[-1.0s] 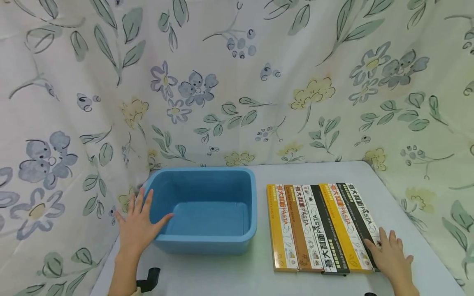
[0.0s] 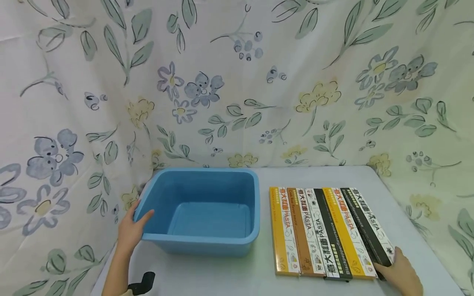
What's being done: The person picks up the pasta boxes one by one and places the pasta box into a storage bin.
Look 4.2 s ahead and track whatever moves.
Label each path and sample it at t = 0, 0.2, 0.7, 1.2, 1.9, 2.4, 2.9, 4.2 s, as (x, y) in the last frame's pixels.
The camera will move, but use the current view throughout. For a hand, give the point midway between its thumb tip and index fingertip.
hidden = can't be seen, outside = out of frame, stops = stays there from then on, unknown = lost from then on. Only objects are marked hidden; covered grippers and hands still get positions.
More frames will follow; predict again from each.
black and white pasta box: (370, 229) (371, 229) (366, 211) (333, 189) (293, 188) (262, 188) (241, 197) (213, 212)
left hand: (141, 207) (142, 206) (141, 206) (139, 209) (139, 210) (138, 210) (139, 211) (148, 216)

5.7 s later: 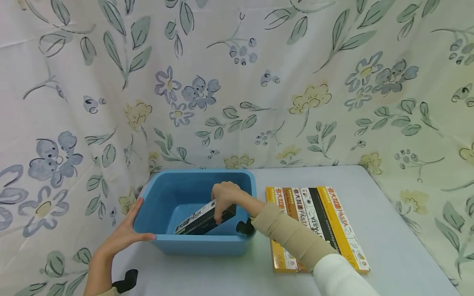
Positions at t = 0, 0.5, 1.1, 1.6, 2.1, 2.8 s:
black and white pasta box: (204, 219) (194, 221) (195, 225) (204, 230) stops
right hand: (212, 213) (202, 218) (210, 229) (203, 218) (204, 195) (239, 177)

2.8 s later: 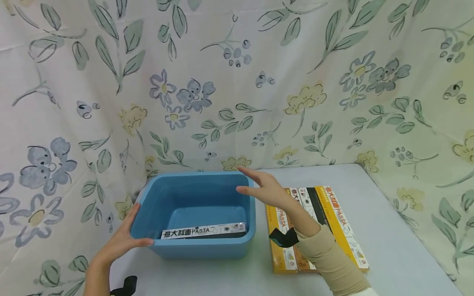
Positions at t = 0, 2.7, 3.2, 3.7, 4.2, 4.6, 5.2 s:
yellow and white pasta box: (341, 226) (345, 225) (346, 224) (351, 222) (344, 211) (331, 202) (309, 192)
right hand: (236, 179) (359, 260) (362, 257) (372, 253) (368, 241) (360, 230) (342, 219)

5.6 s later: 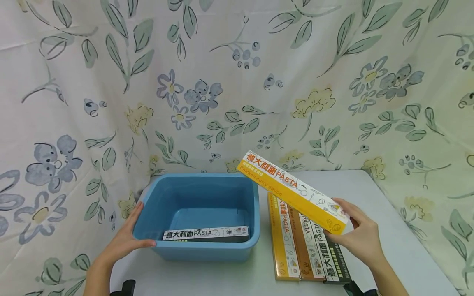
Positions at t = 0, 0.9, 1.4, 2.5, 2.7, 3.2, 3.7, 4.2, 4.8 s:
yellow and white pasta box: (293, 193) (238, 199) (222, 201) (210, 205) (209, 205) (204, 204) (200, 207) (204, 209) (209, 217)
right hand: (331, 218) (277, 208) (253, 203) (227, 198) (224, 195) (214, 194) (214, 199) (226, 202) (223, 180)

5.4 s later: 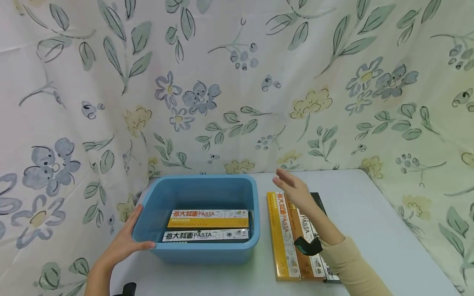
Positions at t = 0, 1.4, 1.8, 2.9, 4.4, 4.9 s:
black and white pasta box: (319, 229) (319, 229) (327, 227) (329, 221) (306, 204) (294, 202)
right hand: (276, 175) (341, 251) (336, 252) (340, 244) (319, 224) (309, 221)

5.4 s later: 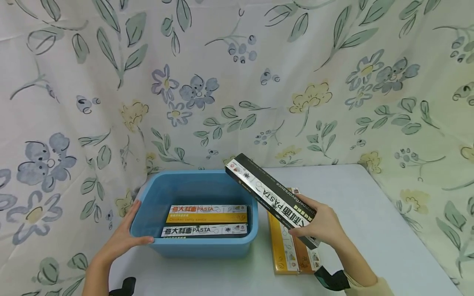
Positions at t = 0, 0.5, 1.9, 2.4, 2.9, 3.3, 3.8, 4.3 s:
black and white pasta box: (273, 200) (252, 203) (206, 212) (206, 220) (198, 223) (193, 224) (203, 232) (204, 232)
right hand: (293, 214) (273, 213) (222, 213) (217, 215) (205, 217) (199, 219) (199, 223) (213, 196)

